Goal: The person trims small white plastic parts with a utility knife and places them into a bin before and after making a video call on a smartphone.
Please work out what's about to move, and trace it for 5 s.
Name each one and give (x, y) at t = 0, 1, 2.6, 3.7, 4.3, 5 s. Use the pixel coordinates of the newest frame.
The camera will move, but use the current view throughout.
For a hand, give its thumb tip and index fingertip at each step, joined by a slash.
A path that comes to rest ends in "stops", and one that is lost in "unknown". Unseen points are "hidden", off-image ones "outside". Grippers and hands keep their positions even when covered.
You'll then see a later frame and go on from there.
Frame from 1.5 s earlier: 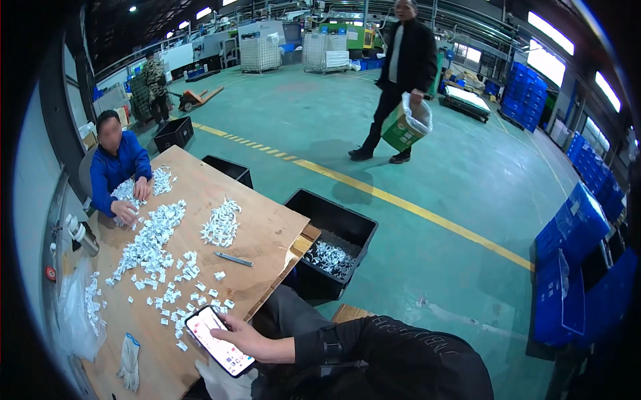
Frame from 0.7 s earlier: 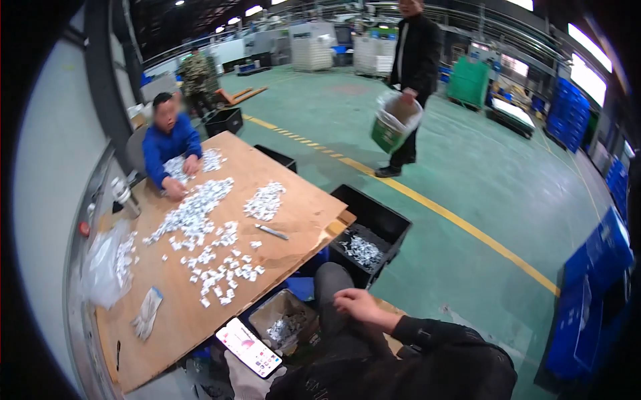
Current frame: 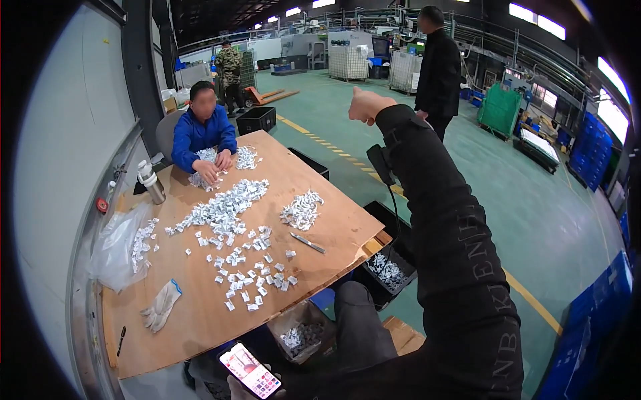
black smartphone: (249, 371) (256, 363) (189, 255) (206, 250) (206, 251) (218, 251)
left hand: (226, 377)/(253, 360) (228, 367)/(256, 353) (176, 255)/(193, 246) (189, 250)/(209, 243) (191, 251)/(211, 244) (201, 250)/(223, 242)
right hand: (356, 111)/(358, 93) (338, 124)/(346, 120) (499, 183)/(507, 173) (486, 194)/(493, 192) (487, 176)/(496, 174) (238, 240)/(239, 229)

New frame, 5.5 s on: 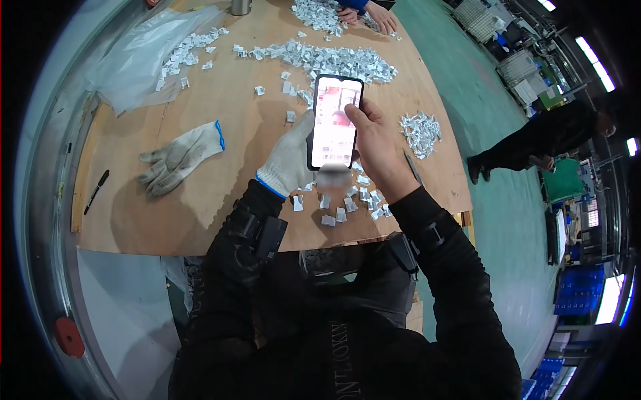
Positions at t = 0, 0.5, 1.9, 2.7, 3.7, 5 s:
left hand: (307, 111)/(338, 112) (308, 112)/(338, 113) (312, 115)/(334, 110) (313, 118)/(339, 114) (309, 112)/(334, 108) (349, 166)/(336, 117)
right hand: (347, 109)/(342, 99) (336, 133)/(351, 99) (332, 134)/(347, 106) (328, 110)/(345, 98) (332, 147)/(346, 118) (337, 145)/(344, 119)

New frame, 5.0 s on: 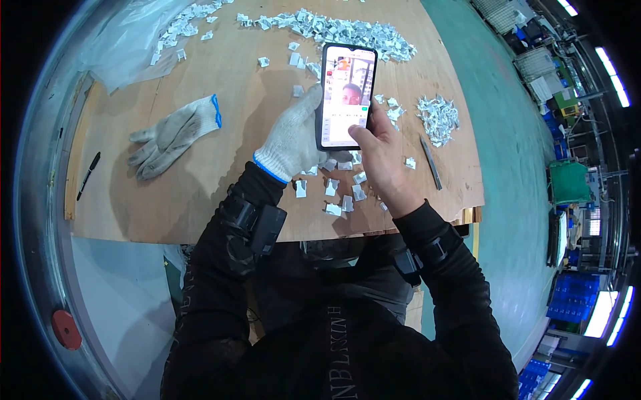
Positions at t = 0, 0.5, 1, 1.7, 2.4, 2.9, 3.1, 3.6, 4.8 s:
left hand: (359, 150)/(347, 93) (336, 107)/(345, 90) (337, 114)/(344, 89) (353, 135)/(345, 93) (335, 107)/(342, 87) (358, 153)/(345, 91) (347, 125)/(349, 87) (319, 92)/(342, 85) (355, 139)/(347, 88)
right hand: (347, 125)/(355, 96) (334, 121)/(356, 98) (334, 128)/(355, 91) (341, 125)/(358, 88) (340, 130)/(356, 93) (350, 127)/(361, 89) (346, 124)/(355, 94) (338, 124)/(356, 94) (345, 124)/(356, 90)

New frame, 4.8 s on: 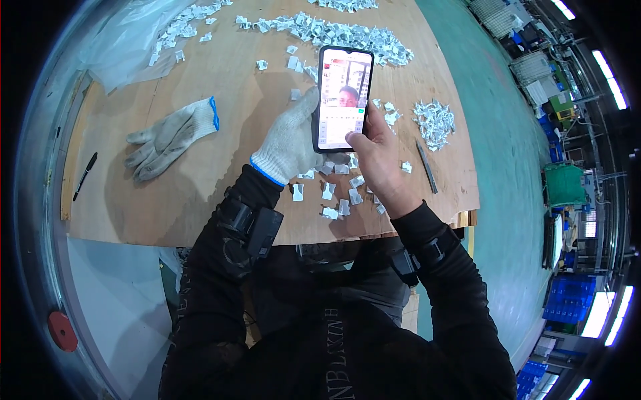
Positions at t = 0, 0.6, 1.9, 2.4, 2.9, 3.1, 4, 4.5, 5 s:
left hand: (353, 144)/(346, 93) (314, 96)/(340, 90) (353, 147)/(339, 88) (316, 92)/(334, 87) (312, 92)/(343, 87) (318, 97)/(344, 91) (355, 147)/(342, 93) (328, 100)/(344, 94) (316, 97)/(341, 91)

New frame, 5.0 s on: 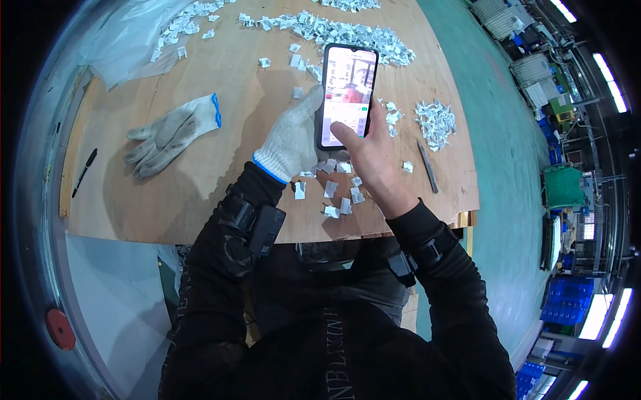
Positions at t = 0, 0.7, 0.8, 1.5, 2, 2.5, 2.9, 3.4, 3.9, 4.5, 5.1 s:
left hand: (321, 95)/(345, 90) (339, 110)/(346, 86) (332, 100)/(345, 86) (331, 103)/(345, 89) (351, 133)/(346, 93) (344, 121)/(348, 91) (333, 107)/(344, 91) (358, 147)/(349, 93) (353, 136)/(351, 94) (339, 112)/(343, 90) (314, 90)/(342, 90)
right hand: (336, 125)/(357, 96) (352, 130)/(361, 95) (348, 131)/(361, 94) (344, 132)/(360, 94) (338, 124)/(364, 95) (337, 126)/(361, 96) (340, 127)/(360, 93) (347, 125)/(361, 92) (338, 124)/(357, 98) (339, 131)/(357, 98) (340, 135)/(360, 93)

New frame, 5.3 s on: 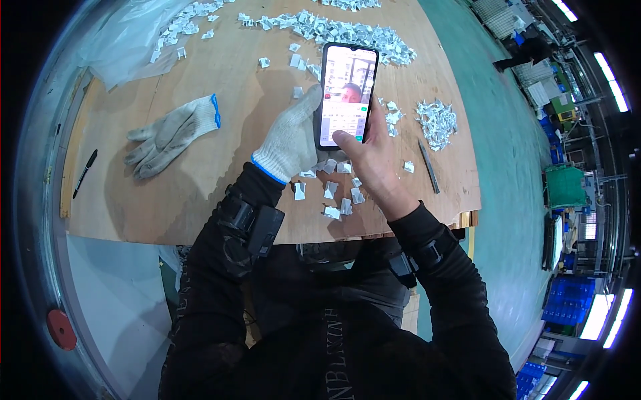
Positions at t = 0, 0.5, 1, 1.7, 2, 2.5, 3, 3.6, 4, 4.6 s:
left hand: (330, 103)/(343, 92) (318, 94)/(341, 87) (318, 92)/(342, 89) (322, 97)/(339, 88) (331, 98)/(343, 90) (325, 98)/(344, 92) (332, 102)/(344, 89) (312, 86)/(345, 89) (317, 87)/(348, 90) (324, 94)/(347, 92)
right hand: (340, 134)/(360, 92) (337, 133)/(360, 91) (337, 130)/(358, 92) (350, 123)/(359, 91) (338, 127)/(358, 94) (333, 121)/(357, 96) (364, 110)/(357, 95) (356, 99)/(361, 72) (356, 89)/(359, 67) (359, 79)/(357, 70)

